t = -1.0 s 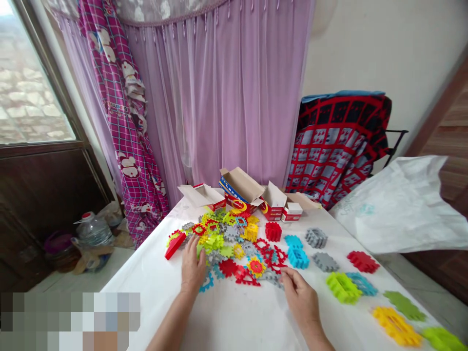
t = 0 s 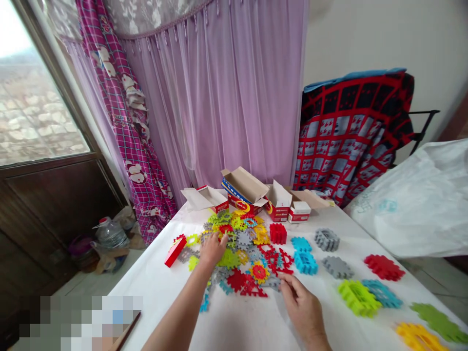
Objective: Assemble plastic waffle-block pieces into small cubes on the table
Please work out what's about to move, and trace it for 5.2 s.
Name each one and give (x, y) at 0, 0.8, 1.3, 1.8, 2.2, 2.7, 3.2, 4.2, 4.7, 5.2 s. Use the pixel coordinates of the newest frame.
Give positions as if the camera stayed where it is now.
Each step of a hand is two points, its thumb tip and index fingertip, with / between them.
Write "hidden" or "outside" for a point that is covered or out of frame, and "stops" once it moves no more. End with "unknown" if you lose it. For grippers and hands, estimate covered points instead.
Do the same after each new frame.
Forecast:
red gear-shaped waffle piece: (237, 281) (237, 281) (237, 281) (237, 281) (251, 277) (254, 271) (259, 278) (398, 254) (384, 262) (384, 262)
blue square frame piece: (205, 301) (205, 301) (219, 318) hidden hidden hidden hidden hidden hidden hidden
left hand: (224, 236)/(219, 234) (212, 239)/(208, 233) (226, 332)/(226, 275) (239, 285)/(242, 272) (246, 288)/(252, 282) (247, 270)/(246, 278) (252, 274)/(252, 287) (248, 278)/(252, 298) (252, 281)/(253, 299) (253, 281)/(253, 299)
right hand: (283, 282)/(278, 279) (283, 282)/(278, 278) (285, 281)/(281, 278) (287, 280)/(281, 279) (286, 279)/(279, 277) (279, 282)/(277, 269) (265, 294)/(266, 272) (397, 263)/(401, 263) (391, 267)/(399, 264) (390, 270)/(399, 267)

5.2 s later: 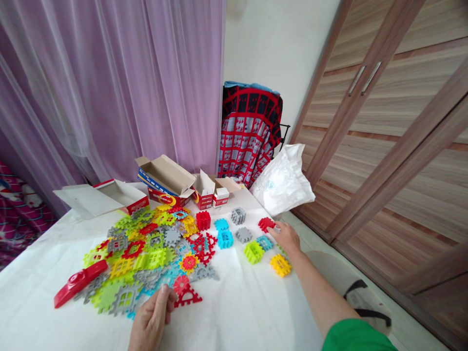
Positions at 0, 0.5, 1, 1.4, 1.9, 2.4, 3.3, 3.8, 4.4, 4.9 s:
right hand: (269, 228)/(273, 224) (268, 228)/(273, 224) (269, 228)/(273, 225) (281, 226)/(276, 223) (279, 227)/(275, 222) (280, 227)/(275, 220) (270, 228)/(272, 220) (270, 227)/(271, 222) (271, 225)/(270, 221) (221, 280)/(212, 278)

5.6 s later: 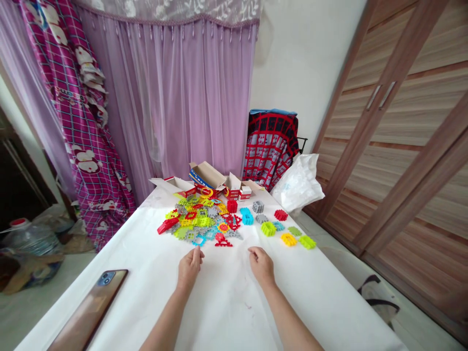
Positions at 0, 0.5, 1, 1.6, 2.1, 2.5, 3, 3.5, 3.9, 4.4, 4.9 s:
grey window waffle piece: (190, 235) (190, 235) (190, 235) (203, 237) (214, 238) (220, 240) (225, 242) (220, 237) (220, 238) (222, 238) (248, 233)
left hand: (200, 245)/(203, 258) (197, 250)/(198, 259) (190, 243)/(192, 232) (197, 243)/(198, 239) (209, 232)/(210, 239) (216, 237)/(213, 242) (223, 245)/(221, 251) (216, 236)/(214, 250) (218, 237)/(214, 251) (220, 240)/(218, 251) (221, 241)/(221, 251)
right hand: (253, 254)/(247, 251) (254, 256)/(246, 253) (252, 257)/(245, 255) (251, 258)/(245, 258) (231, 241)/(228, 237) (226, 240)/(224, 238) (231, 238)/(228, 236) (225, 245)/(225, 235) (226, 245)/(225, 236) (226, 248)/(228, 237) (247, 240)/(252, 236)

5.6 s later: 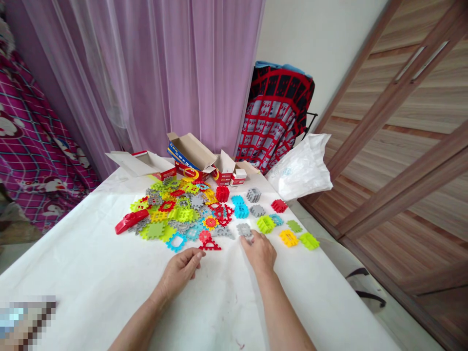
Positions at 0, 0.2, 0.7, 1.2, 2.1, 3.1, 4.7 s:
grey gear-shaped waffle piece: (198, 201) (198, 201) (198, 201) (198, 201) (192, 204) (190, 229) (262, 207)
left hand: (204, 253)/(204, 260) (204, 254)/(204, 259) (187, 242)/(190, 252) (168, 235)/(173, 244) (171, 236)/(177, 245) (176, 237)/(179, 236) (177, 239)/(179, 239)
right hand: (244, 237)/(250, 234) (243, 237)/(250, 233) (246, 236)/(249, 229) (221, 232)/(217, 228) (197, 210)/(190, 205) (193, 237)/(186, 212) (263, 210)/(273, 197)

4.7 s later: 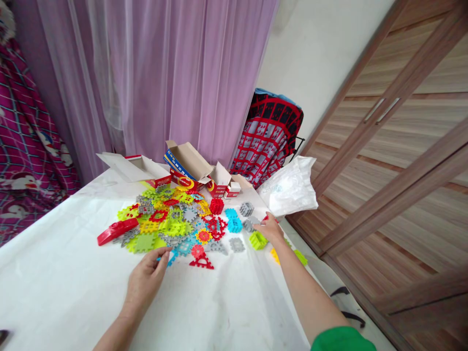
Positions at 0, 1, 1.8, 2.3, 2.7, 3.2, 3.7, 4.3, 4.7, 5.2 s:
left hand: (169, 253)/(169, 252) (169, 254)/(170, 252) (169, 254)/(169, 252) (169, 254)/(169, 252) (169, 254)/(170, 252) (169, 253)/(170, 253) (168, 253)/(168, 251) (167, 258)/(170, 256) (159, 274)/(164, 269) (160, 269)/(165, 265)
right hand: (256, 225)/(266, 212) (252, 228)/(259, 216) (251, 227)/(259, 216) (251, 227)/(259, 217) (251, 227)/(260, 216) (264, 222)/(262, 216) (236, 252)/(231, 249) (231, 267)/(223, 262) (234, 272)/(225, 267) (234, 271)/(225, 266)

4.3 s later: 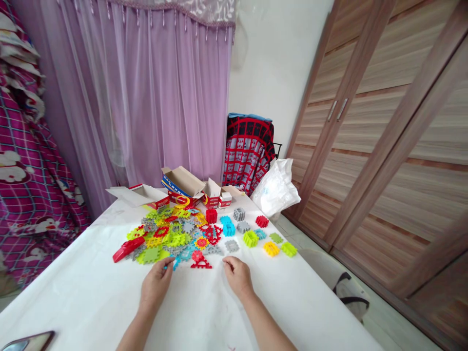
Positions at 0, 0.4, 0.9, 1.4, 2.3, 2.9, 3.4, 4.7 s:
left hand: (172, 263)/(175, 262) (167, 276)/(171, 273) (167, 272)/(171, 270) (176, 254)/(177, 256) (188, 234)/(185, 230) (190, 238)/(185, 230) (201, 258)/(203, 243) (186, 259)/(187, 253)
right hand: (228, 264)/(221, 262) (231, 269)/(224, 266) (231, 268)/(224, 266) (220, 253)/(214, 252) (217, 255)/(211, 255) (217, 256)/(210, 256) (222, 251)/(216, 247) (211, 264)/(213, 253)

